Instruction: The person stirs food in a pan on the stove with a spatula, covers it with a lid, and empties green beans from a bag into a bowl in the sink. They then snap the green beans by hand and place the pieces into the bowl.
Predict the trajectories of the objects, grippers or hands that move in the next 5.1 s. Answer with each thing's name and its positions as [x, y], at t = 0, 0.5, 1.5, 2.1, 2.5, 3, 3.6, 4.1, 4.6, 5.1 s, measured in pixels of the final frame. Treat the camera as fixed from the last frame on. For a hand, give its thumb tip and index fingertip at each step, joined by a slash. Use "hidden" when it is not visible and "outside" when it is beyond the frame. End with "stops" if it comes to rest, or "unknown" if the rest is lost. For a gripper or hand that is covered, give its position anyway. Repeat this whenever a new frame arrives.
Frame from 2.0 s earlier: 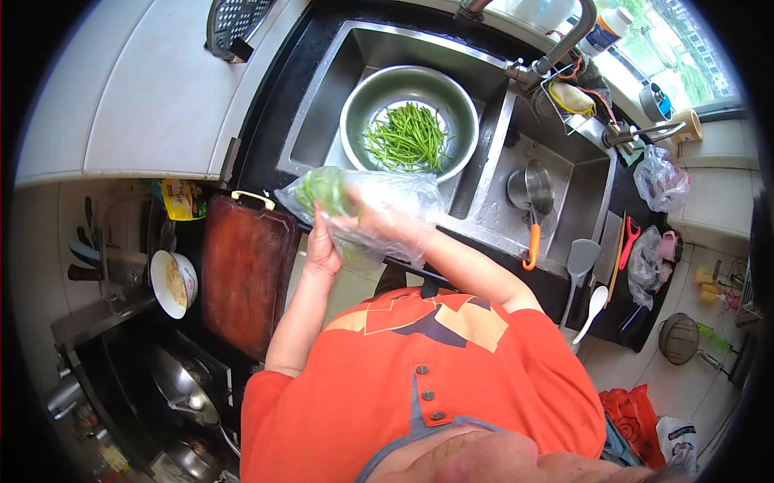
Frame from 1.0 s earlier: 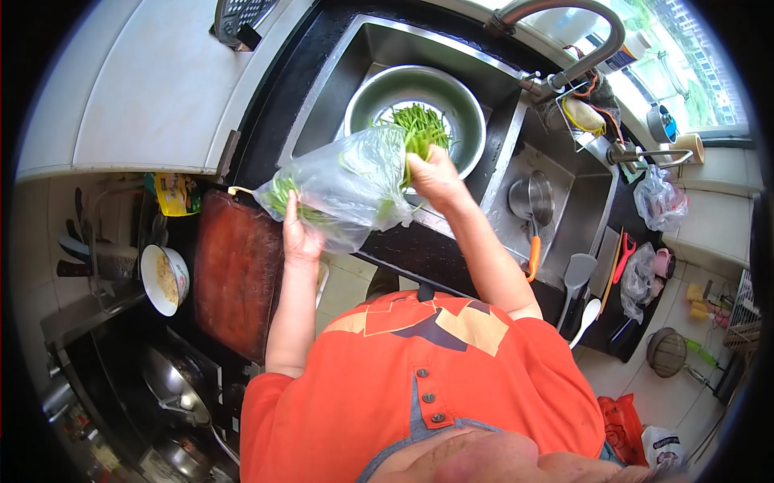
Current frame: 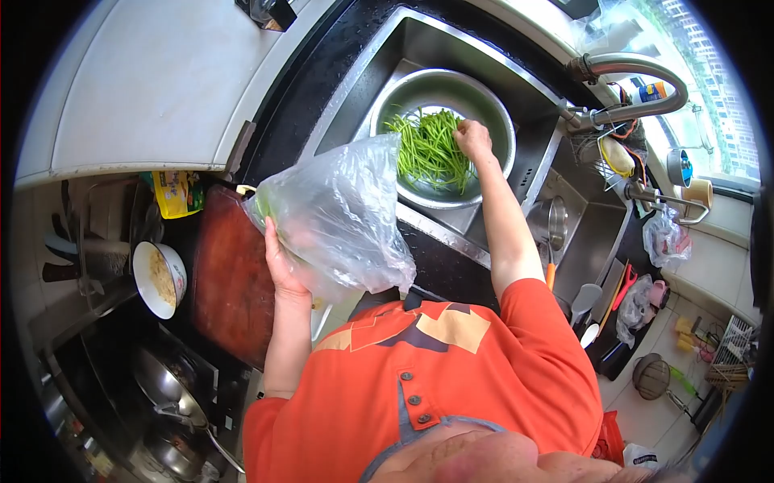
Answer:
clear plastic bag: [339, 215] [327, 205] [353, 216] [451, 331] [478, 380] [468, 379] [469, 406] [452, 423] [450, 402] [493, 333]
small bunch of green beans: [267, 200] [257, 197] [284, 192] hidden hidden hidden [443, 363] [428, 381] [436, 361] [476, 321]
short curved green bean piece: hidden hidden [499, 111] [583, 273] [545, 392] hidden hidden hidden hidden hidden
left hand: [268, 220]/[295, 201] [259, 212]/[287, 193] [280, 212]/[318, 189] [439, 310]/[459, 293] [463, 361]/[489, 354] [449, 356]/[474, 363] [435, 370]/[469, 374] [409, 395]/[440, 379] [413, 376]/[445, 359] [472, 289]/[470, 259]
right hand: [457, 131]/[459, 128] [442, 113]/[443, 110] [499, 123]/[490, 127] [571, 292]/[564, 284] [534, 399]/[535, 393] [499, 402]/[504, 398] [489, 431]/[485, 429] [473, 441]/[469, 424] [433, 402]/[439, 396] [500, 332]/[488, 308]

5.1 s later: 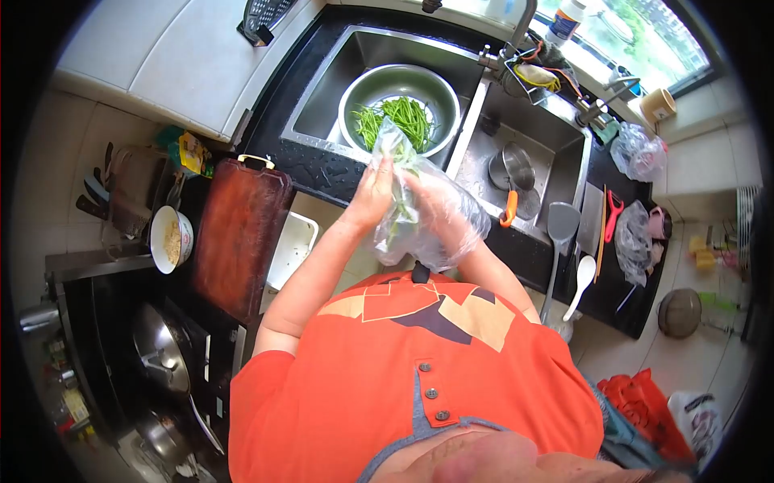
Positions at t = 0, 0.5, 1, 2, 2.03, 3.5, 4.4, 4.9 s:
clear plastic bag: [423, 208] [364, 166] [299, 145] [291, 155] [297, 153] [633, 295] hidden hidden
small bunch of green beans: [400, 193] [426, 173] [390, 109] hidden hidden hidden hidden hidden
left hand: [387, 161]/[393, 153] [287, 148]/[314, 136] [234, 161]/[245, 140] [230, 177]/[244, 156] [235, 174]/[249, 153] [508, 208]/[521, 201] [553, 283]/[552, 283] [498, 231]/[503, 231]
right hand: [409, 178]/[396, 164] [410, 151]/[406, 144] [408, 91]/[422, 84] [405, 110]/[418, 100] [403, 111]/[414, 104] [633, 301]/[642, 292] [558, 310]/[563, 306] [602, 285]/[607, 274]

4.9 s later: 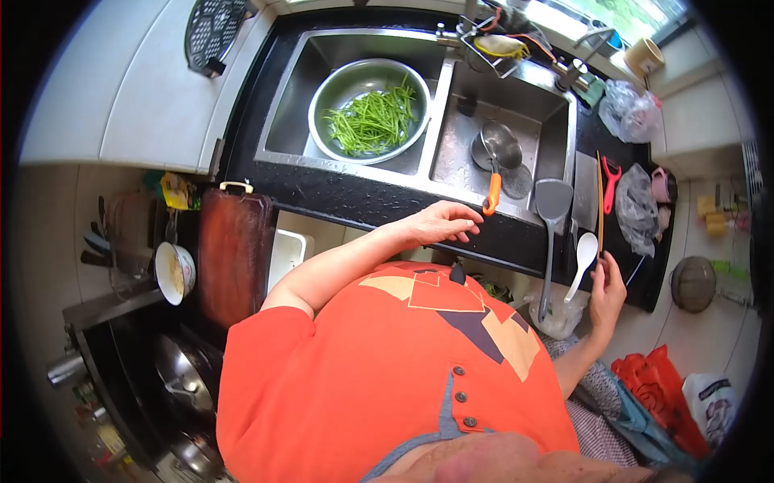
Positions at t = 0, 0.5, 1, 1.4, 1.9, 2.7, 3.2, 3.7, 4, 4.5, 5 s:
long green bean: hidden hidden hidden hidden [370, 106] [324, 102] [323, 111] [239, 125] [302, 125] [303, 120] [282, 111]
left hand: [472, 224]/[480, 222] [347, 194]/[353, 191] [312, 157]/[308, 141] [310, 155]/[306, 142] [312, 152]/[309, 142] [317, 113]/[316, 102] [317, 120]/[316, 105] [209, 135]/[214, 126] [286, 115]/[292, 105] [303, 125]/[303, 110] [265, 114]/[273, 104]
right hand: [600, 267]/[605, 254] [405, 159]/[398, 149] [350, 122]/[353, 122] [363, 116]/[367, 113] [369, 102]/[372, 103] [336, 105]/[332, 100] [330, 113]/[331, 114] [418, 67]/[414, 69] [332, 95]/[338, 95] [308, 116]/[304, 115] [340, 95]/[338, 96]

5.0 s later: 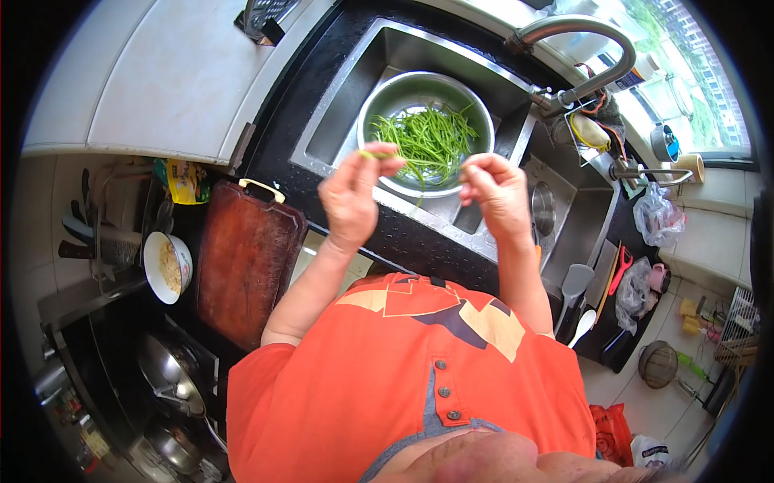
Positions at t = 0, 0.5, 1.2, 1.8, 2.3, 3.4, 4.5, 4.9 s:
long green bean: [399, 164] [311, 133] [415, 178] [410, 180] [309, 138] [415, 184] [383, 141] hidden
small clump of bean strings and tips: hidden [536, 151] hidden hidden [530, 168] hidden [527, 179] [444, 197]
left hand: [372, 159]/[385, 148] [280, 132]/[286, 122] [409, 185]/[420, 162] [409, 183]/[417, 160] [270, 149]/[270, 125] [406, 198]/[415, 157] [382, 135]/[374, 129] [444, 204]/[456, 179]
right hand: [470, 169]/[465, 167] [563, 165]/[558, 162] [428, 182]/[421, 178] [444, 179]/[443, 179] [538, 176]/[537, 171] [421, 198]/[418, 189] [538, 179]/[536, 175] [453, 192]/[450, 190]

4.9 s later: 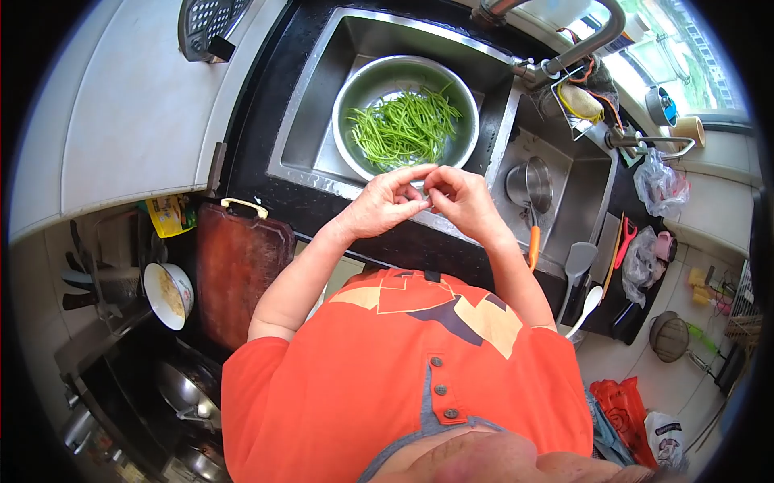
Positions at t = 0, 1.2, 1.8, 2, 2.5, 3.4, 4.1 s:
long green bean: hidden hidden hidden hidden hidden [389, 152] [458, 199]
small clump of bean strings and tips: [427, 193] [311, 150] [251, 154] stops
left hand: [425, 204]/[436, 175] [296, 152]/[296, 146] [240, 158]/[239, 153] [239, 156]/[235, 144] [229, 153]/[205, 135] [376, 151]/[381, 135] [452, 204]/[464, 188]
right hand: [435, 189]/[432, 187] [339, 132]/[330, 126] [432, 105]/[430, 105] [420, 104]/[420, 103] [409, 113]/[411, 111] [403, 157]/[397, 150] [467, 204]/[462, 202]

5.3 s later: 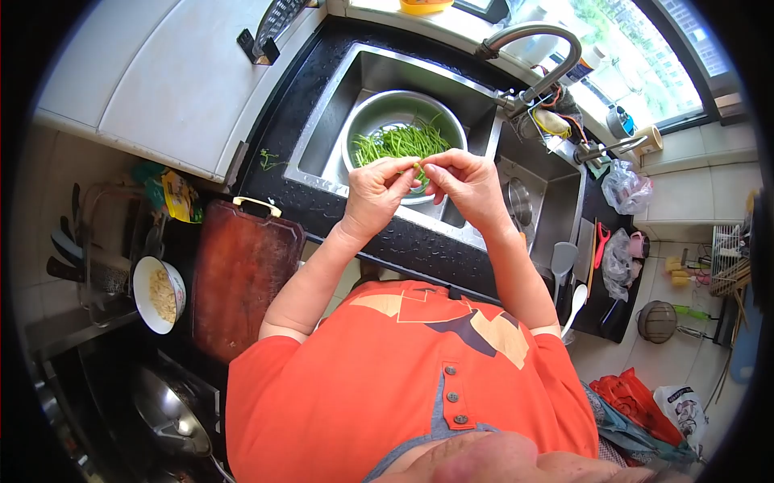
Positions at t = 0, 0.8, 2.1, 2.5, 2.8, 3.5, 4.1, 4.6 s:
long green bean: [418, 168] [335, 137] [389, 147] [305, 144] [369, 173] [298, 174] [279, 163] [279, 163]
thin peeled bean strings: hidden [480, 164] hidden [495, 159] [442, 156] [403, 180] [374, 204] [354, 221]
left hand: [413, 172]/[417, 160] [309, 130]/[323, 120] [347, 138]/[358, 130] [252, 141]/[262, 130] [350, 154]/[357, 145] [262, 162]/[265, 159] [384, 214]/[389, 182] [339, 227]/[341, 206]
right hand: [429, 171]/[423, 165] [492, 157]/[487, 157] [445, 152]/[441, 155] [502, 155]/[497, 158] [453, 153]/[456, 157] [408, 180]/[403, 176] [386, 209]/[383, 207] [393, 220]/[384, 206]

